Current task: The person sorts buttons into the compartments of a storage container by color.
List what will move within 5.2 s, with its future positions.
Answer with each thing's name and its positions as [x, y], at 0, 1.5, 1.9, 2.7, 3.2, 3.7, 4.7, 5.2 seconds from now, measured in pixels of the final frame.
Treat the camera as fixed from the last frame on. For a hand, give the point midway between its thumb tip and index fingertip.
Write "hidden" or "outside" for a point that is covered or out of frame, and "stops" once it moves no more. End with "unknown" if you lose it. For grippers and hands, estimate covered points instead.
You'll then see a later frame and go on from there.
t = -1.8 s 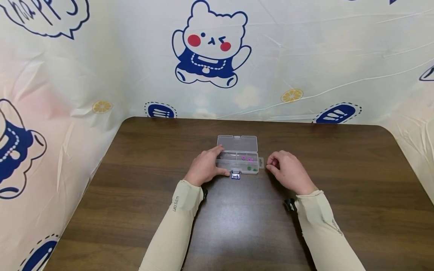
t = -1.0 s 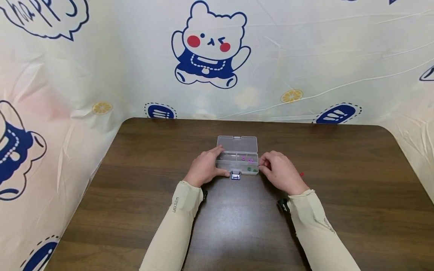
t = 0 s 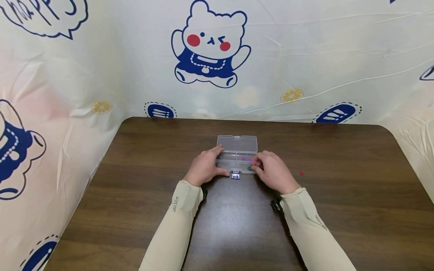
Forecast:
right hand: [247, 167] [239, 167] [240, 167] [252, 166] [266, 167] [274, 171] [273, 177] [272, 177]

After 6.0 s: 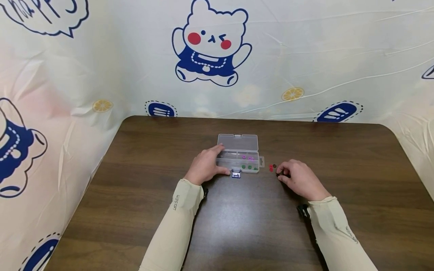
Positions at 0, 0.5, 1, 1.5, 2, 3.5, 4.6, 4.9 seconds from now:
dark brown button: [278, 175] [278, 175] [278, 174] [278, 174] [275, 171] [263, 164] [252, 163] [249, 161]
right hand: [273, 176] [273, 176] [274, 175] [274, 175] [272, 172] [259, 165] [247, 164] [244, 162]

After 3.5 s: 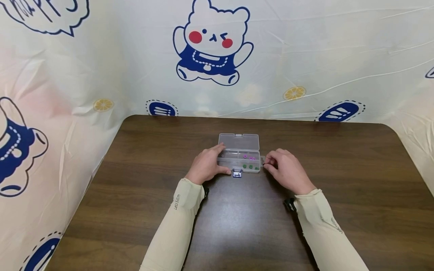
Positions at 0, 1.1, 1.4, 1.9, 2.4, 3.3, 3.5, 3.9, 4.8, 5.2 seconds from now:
dark brown button: [264, 164] [253, 163] [250, 161] [245, 160] [242, 159] [235, 156] stops
right hand: [260, 165] [248, 164] [245, 162] [239, 161] [236, 160] [230, 157] [230, 157] [230, 157] [236, 156] [241, 157]

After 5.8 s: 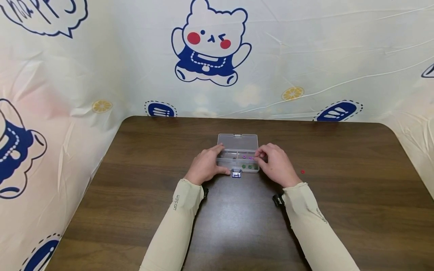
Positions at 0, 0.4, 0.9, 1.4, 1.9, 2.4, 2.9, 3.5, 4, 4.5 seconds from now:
right hand: [249, 159] [254, 159] [259, 161] [267, 163] [271, 165] [274, 167] [276, 167] stops

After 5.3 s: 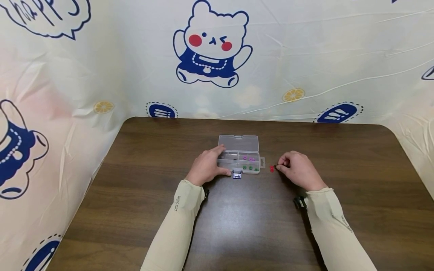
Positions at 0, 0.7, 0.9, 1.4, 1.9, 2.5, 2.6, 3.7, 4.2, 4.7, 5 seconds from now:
dark brown button: [277, 166] [274, 164] [272, 163] [269, 162] [266, 161] [261, 160] [258, 160] [244, 157] [239, 157] [234, 156] [231, 156]
right hand: [273, 167] [269, 166] [268, 166] [266, 163] [261, 162] [255, 161] [254, 161] [239, 158] [234, 158] [228, 157] [225, 156]

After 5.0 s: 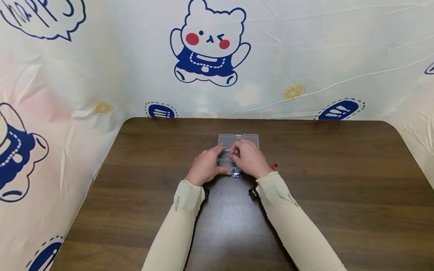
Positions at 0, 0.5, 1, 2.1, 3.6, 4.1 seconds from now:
right hand: [225, 156] [223, 156] [222, 156] [233, 155] [256, 157] [265, 159]

